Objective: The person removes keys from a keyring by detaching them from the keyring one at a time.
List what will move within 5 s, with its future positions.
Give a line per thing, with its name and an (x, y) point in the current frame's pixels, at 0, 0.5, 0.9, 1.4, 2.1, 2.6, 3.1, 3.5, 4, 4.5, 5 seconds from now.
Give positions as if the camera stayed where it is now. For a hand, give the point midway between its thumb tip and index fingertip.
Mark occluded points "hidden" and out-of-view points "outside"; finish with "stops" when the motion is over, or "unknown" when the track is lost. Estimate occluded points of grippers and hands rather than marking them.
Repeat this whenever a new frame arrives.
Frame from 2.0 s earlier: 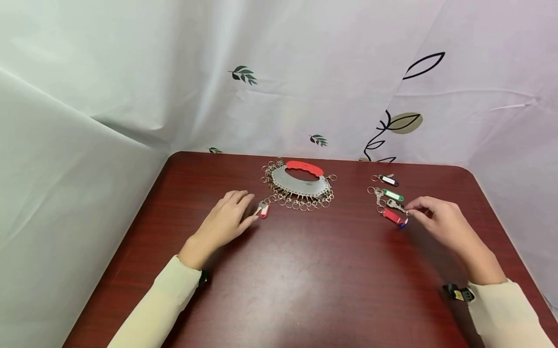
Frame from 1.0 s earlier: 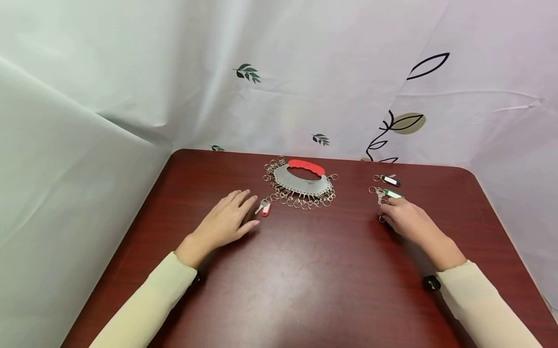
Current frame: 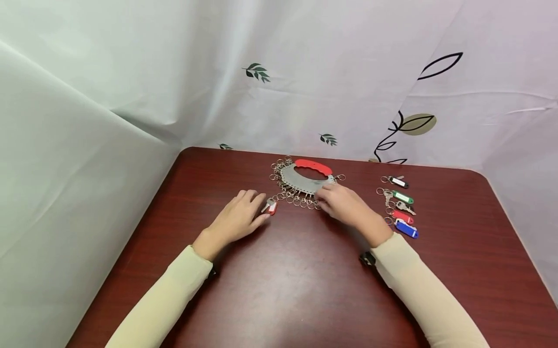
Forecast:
key with red tag: (272, 207) (272, 207) (272, 205) (277, 199) (276, 206) (276, 206) (280, 196) (283, 194) (285, 195) (288, 199) (290, 196)
left hand: (262, 206) (264, 200) (269, 197) (274, 197) (274, 195) (274, 194) (275, 191) (280, 191) (284, 188) stops
right hand: (315, 203) (288, 196) (281, 197) (283, 199) (284, 197) (285, 192) (284, 190) (285, 191) (287, 190) stops

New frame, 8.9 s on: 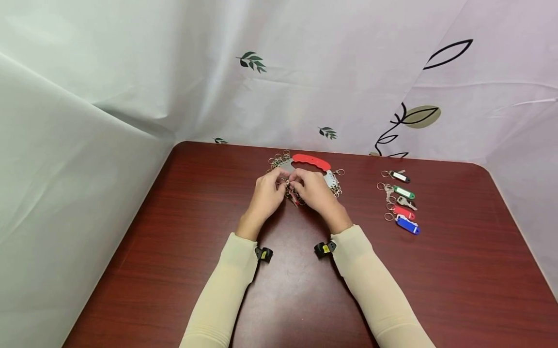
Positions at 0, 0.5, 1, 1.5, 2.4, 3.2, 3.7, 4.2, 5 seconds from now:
left hand: (283, 179) (283, 183) (282, 186) (283, 186) (283, 185) (284, 188) (284, 187) (283, 186) (282, 191)

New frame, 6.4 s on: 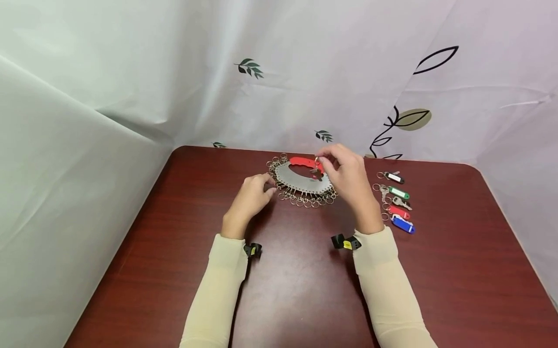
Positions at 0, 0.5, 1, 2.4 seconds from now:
key with red tag: (316, 170) (352, 174) (383, 194) (393, 232)
left hand: (270, 188) (258, 173) (258, 186) (266, 208)
right hand: (317, 157) (353, 162) (387, 185) (390, 224)

